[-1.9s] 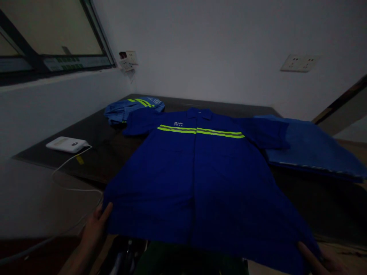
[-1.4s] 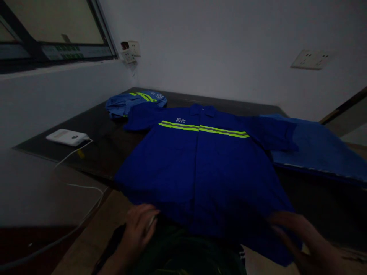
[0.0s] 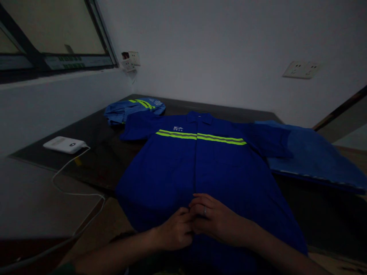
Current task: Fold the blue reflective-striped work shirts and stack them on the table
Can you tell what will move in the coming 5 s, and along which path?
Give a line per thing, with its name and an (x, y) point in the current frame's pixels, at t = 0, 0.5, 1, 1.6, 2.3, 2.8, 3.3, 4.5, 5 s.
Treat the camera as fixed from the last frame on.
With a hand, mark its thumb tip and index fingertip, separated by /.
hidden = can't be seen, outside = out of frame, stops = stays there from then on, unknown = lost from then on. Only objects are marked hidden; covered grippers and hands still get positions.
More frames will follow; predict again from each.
dark blue reflective-striped work shirt: (198, 172) (197, 172) (197, 166) (191, 159) (190, 163) (204, 166) (205, 167) (205, 170) (205, 168)
left hand: (193, 229)/(199, 229) (184, 253)/(181, 255) (205, 219)/(209, 196) (119, 200)/(125, 199) unknown
right hand: (193, 228)/(191, 228) (191, 230)/(187, 228) (196, 169)/(194, 155) (170, 143)/(172, 137) (147, 108)/(148, 109) (199, 121)/(201, 119) (202, 129)/(205, 127) (204, 130)/(212, 124) (183, 151)/(182, 143)

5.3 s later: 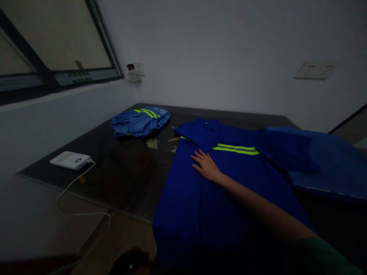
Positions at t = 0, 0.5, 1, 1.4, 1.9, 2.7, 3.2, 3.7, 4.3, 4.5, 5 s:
dark blue reflective-striped work shirt: (218, 180) (218, 171) (216, 161) (215, 158) (215, 161) (218, 164) (219, 171) (218, 171) (218, 170) (218, 169) (216, 163)
right hand: (193, 165)/(191, 157) (211, 125)/(210, 127) (217, 135)/(217, 131) (221, 132)/(219, 130) (223, 152)/(220, 145) (205, 153)/(201, 148) (206, 150)/(205, 149) (207, 155)/(205, 154) (209, 161)/(204, 157) (209, 150)/(207, 150) (203, 150)/(202, 147)

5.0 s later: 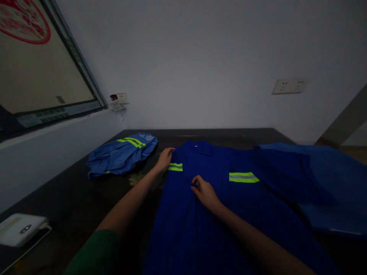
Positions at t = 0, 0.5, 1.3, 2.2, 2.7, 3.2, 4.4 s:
dark blue reflective-striped work shirt: (211, 202) (210, 195) (213, 207) (216, 213) (217, 213) (213, 207) (218, 228)
left hand: (171, 154)/(176, 150) (181, 149)/(180, 149) (194, 166)/(193, 158) (192, 174)/(193, 174) (192, 171)/(193, 164) (190, 167)/(191, 159) (201, 185)/(199, 174)
right hand: (193, 188)/(192, 184) (194, 185)/(191, 182) (186, 186)/(190, 184) (194, 192)/(194, 189) (191, 207)/(187, 195) unknown

